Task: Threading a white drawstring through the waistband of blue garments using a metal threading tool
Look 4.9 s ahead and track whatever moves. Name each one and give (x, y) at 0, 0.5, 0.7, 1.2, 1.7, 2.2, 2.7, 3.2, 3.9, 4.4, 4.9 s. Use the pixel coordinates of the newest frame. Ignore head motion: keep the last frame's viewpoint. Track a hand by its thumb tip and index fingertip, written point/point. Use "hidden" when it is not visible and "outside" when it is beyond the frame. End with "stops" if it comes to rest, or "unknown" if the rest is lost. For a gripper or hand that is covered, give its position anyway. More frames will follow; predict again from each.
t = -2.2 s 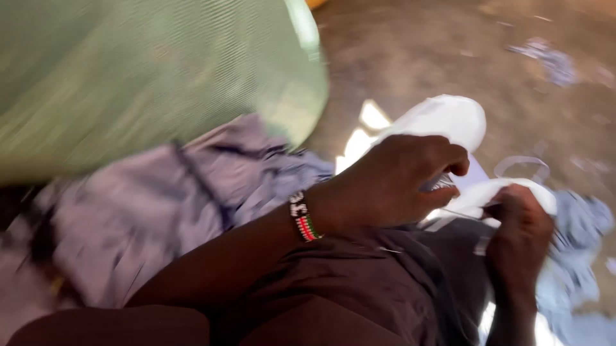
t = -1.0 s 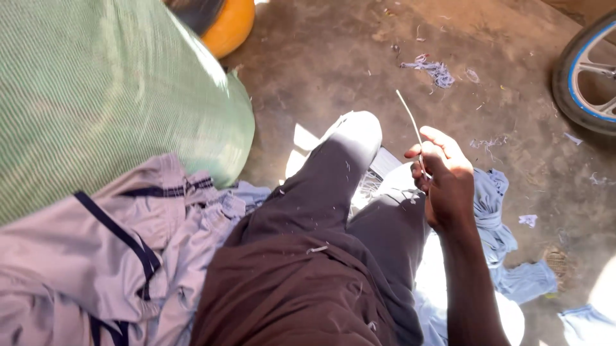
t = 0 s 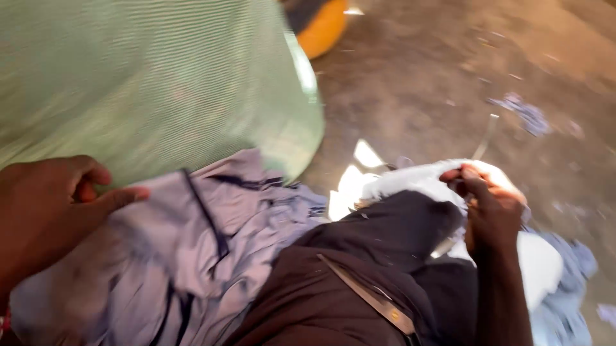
light blue garment with navy stripes: (154, 235) (69, 178) (341, 14) (551, 200) (525, 235) (509, 262) (508, 287) (487, 241) (525, 300) (484, 256) (452, 255)
thin metal threading tool: (484, 144) (484, 115) (609, 122) outside outside outside outside outside outside outside (523, 260)
white drawstring: (507, 209) (461, 189) (498, 205) (530, 232) (570, 264) outside (575, 290) outside outside (574, 307) (539, 288)
left hand: (159, 196)/(114, 203) (23, 83)/(18, 84) outside outside (501, 180)/(543, 171) (577, 260)/(606, 252) (598, 283)/(606, 284) (536, 201)/(568, 210) outside/(615, 318) (558, 275)/(583, 267) (478, 251)/(503, 243)
right hand: (469, 171)/(462, 168) (477, 148)/(473, 145) (575, 158)/(575, 160) outside outside outside outside outside outside outside/(615, 335) (565, 284)/(552, 283)

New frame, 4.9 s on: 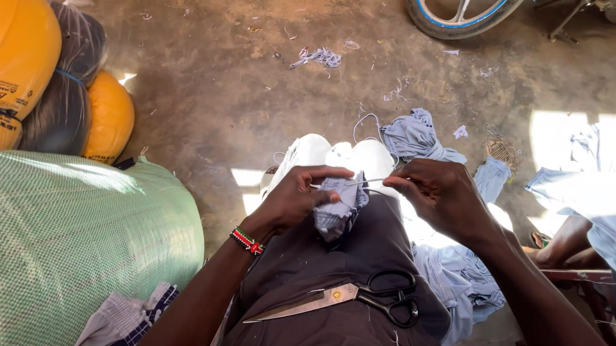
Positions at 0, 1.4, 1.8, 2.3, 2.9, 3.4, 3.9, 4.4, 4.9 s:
light blue garment with navy stripes: (339, 210) (347, 222) (364, 196) (362, 191) (368, 119) (360, 183) (362, 192) (360, 193) (358, 203)
left hand: (341, 198)/(350, 176) (365, 217)/(401, 191) (358, 161)/(357, 142) (336, 167)/(335, 146) (371, 130)/(342, 102) (360, 162)/(352, 146) (349, 180)/(347, 166) (336, 187)/(353, 164) (346, 187)/(348, 188)
right hand: (390, 177)/(386, 181) (361, 200)/(359, 155) (373, 154)/(371, 150) (378, 149)/(382, 144) (385, 79)/(390, 78) (387, 139)/(386, 152) (380, 176)/(387, 175) (363, 176)/(374, 168) (362, 173)/(367, 179)

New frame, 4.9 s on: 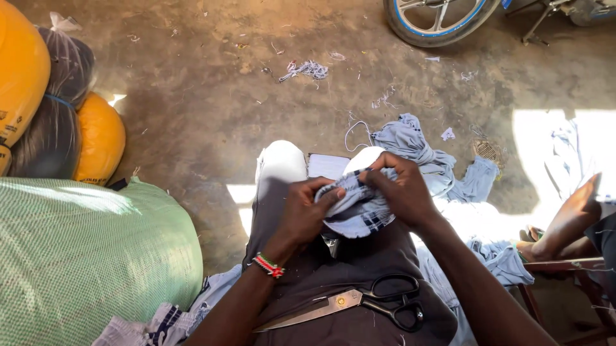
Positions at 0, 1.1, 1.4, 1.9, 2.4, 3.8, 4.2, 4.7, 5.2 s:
light blue garment with navy stripes: (358, 207) (372, 206) (361, 212) (361, 222) (358, 211) (352, 208) (367, 216) (366, 208) (365, 208)
white drawstring: hidden hidden hidden hidden hidden hidden hidden (362, 228) (335, 235)
left hand: (345, 192)/(347, 192) (365, 179)/(363, 186) (349, 181)/(353, 170) (350, 189)/(360, 181) (352, 194)/(354, 194) (349, 174)/(328, 209) (333, 204)/(318, 240) (339, 178)/(340, 175) (331, 194)/(342, 181)
right hand: (360, 177)/(364, 183) (379, 179)/(386, 172) (362, 176)/(363, 165) (347, 188)/(347, 177) (362, 182)/(370, 190) (369, 216)/(358, 191) (408, 200)/(404, 165) (386, 159)/(391, 155) (395, 174)/(393, 175)

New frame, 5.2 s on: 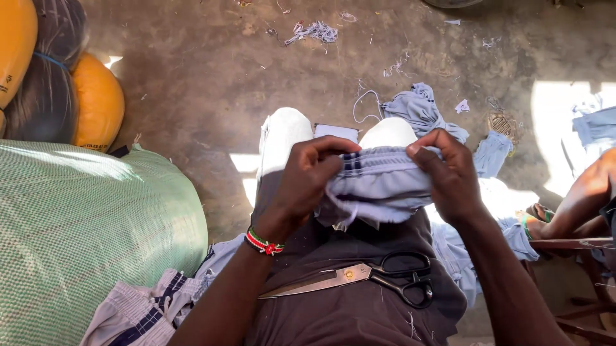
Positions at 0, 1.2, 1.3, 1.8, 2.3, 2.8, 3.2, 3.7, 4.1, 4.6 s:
light blue garment with navy stripes: (380, 183) (372, 212) (378, 211) (387, 188) (399, 172) (385, 187) (380, 216) (380, 218) (378, 219) (356, 197)
left hand: (344, 168)/(357, 154) (372, 194)/(363, 205) (378, 198)/(370, 209) (378, 190)/(384, 219) (378, 139)/(377, 135) (350, 178)/(362, 164) (370, 170)/(369, 180) (382, 175)/(374, 187) (378, 164)/(370, 164) (352, 123)/(362, 160)
right hand: (415, 146)/(412, 148) (408, 175)/(388, 182) (408, 177)/(402, 189) (421, 153)/(428, 154) (414, 133)/(425, 131) (418, 158)/(422, 165) (393, 178)/(388, 180) (403, 182)/(400, 187) (403, 178)/(399, 182) (390, 143)/(375, 157)

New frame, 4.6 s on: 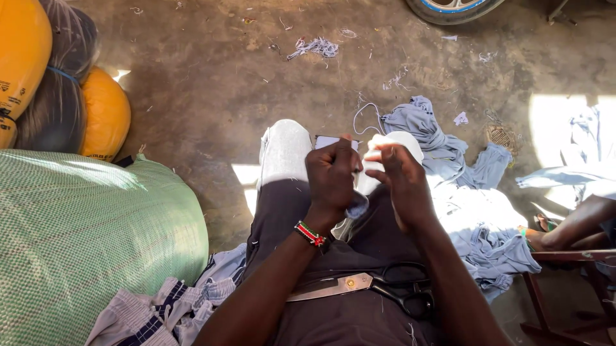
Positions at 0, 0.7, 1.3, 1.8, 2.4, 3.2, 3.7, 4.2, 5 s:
light blue garment with navy stripes: (354, 207) (385, 197) (315, 170) (390, 186) (383, 181) (371, 188) (392, 161) (365, 181) (365, 181)
black-handled tailor's scissors: (356, 283) (356, 283) (356, 283) (356, 283) (356, 283) (356, 283) (356, 283) (353, 281) (314, 225)
thin metal threading tool: hidden hidden hidden (441, 129) (470, 128) (486, 143) (495, 151) (441, 197) (364, 263)
white drawstring: hidden hidden (290, 85) (302, 108) (318, 143) (334, 156) (340, 161) (318, 210) (273, 251)
left hand: (349, 135)/(360, 170) (372, 183)/(349, 201) (284, 148)/(282, 149) (349, 160)/(358, 140) (313, 127)/(313, 137) (258, 139)/(240, 111) (349, 123)/(345, 141) (305, 183)/(307, 192) (257, 219)/(264, 226)
right hand: (386, 154)/(373, 168) (441, 131)/(436, 133) (530, 165)/(534, 167) (415, 171)/(433, 159) (435, 160)/(462, 147) (514, 245)/(498, 205) (470, 145)/(464, 155) (414, 294)/(404, 278) (345, 263)/(356, 242)

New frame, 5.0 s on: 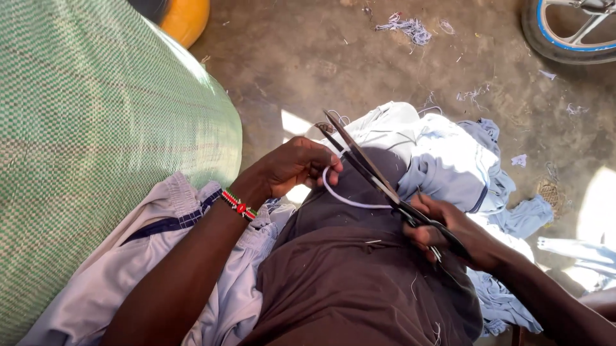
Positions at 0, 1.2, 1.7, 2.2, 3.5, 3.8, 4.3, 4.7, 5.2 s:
light blue garment with navy stripes: (448, 168) (450, 160) outside outside outside stops
black-handled tailor's scissors: (385, 190) (405, 245) stops
thin metal threading tool: (428, 245) (507, 151) (499, 153) (512, 114) (444, 171) (450, 176) (444, 181) (433, 180) (435, 176)
white drawstring: (339, 197) (449, 169) (439, 173) (442, 138) (429, 193) (430, 193) (428, 191) (456, 151) (452, 157)
left hand: (338, 159)/(339, 169) (455, 123)/(451, 98) outside outside (456, 150)/(450, 149) (464, 155)/(457, 153) (462, 158)/(457, 154) (458, 157)/(455, 155) (452, 161)/(451, 162)
right hand: (412, 237)/(422, 224) (465, 157)/(484, 168) (467, 154)/(475, 169) (481, 126)/(475, 151) (475, 141)/(469, 133) (471, 140)/(465, 141) (467, 147)/(460, 148) (466, 150)/(457, 146) (459, 153)/(453, 155)

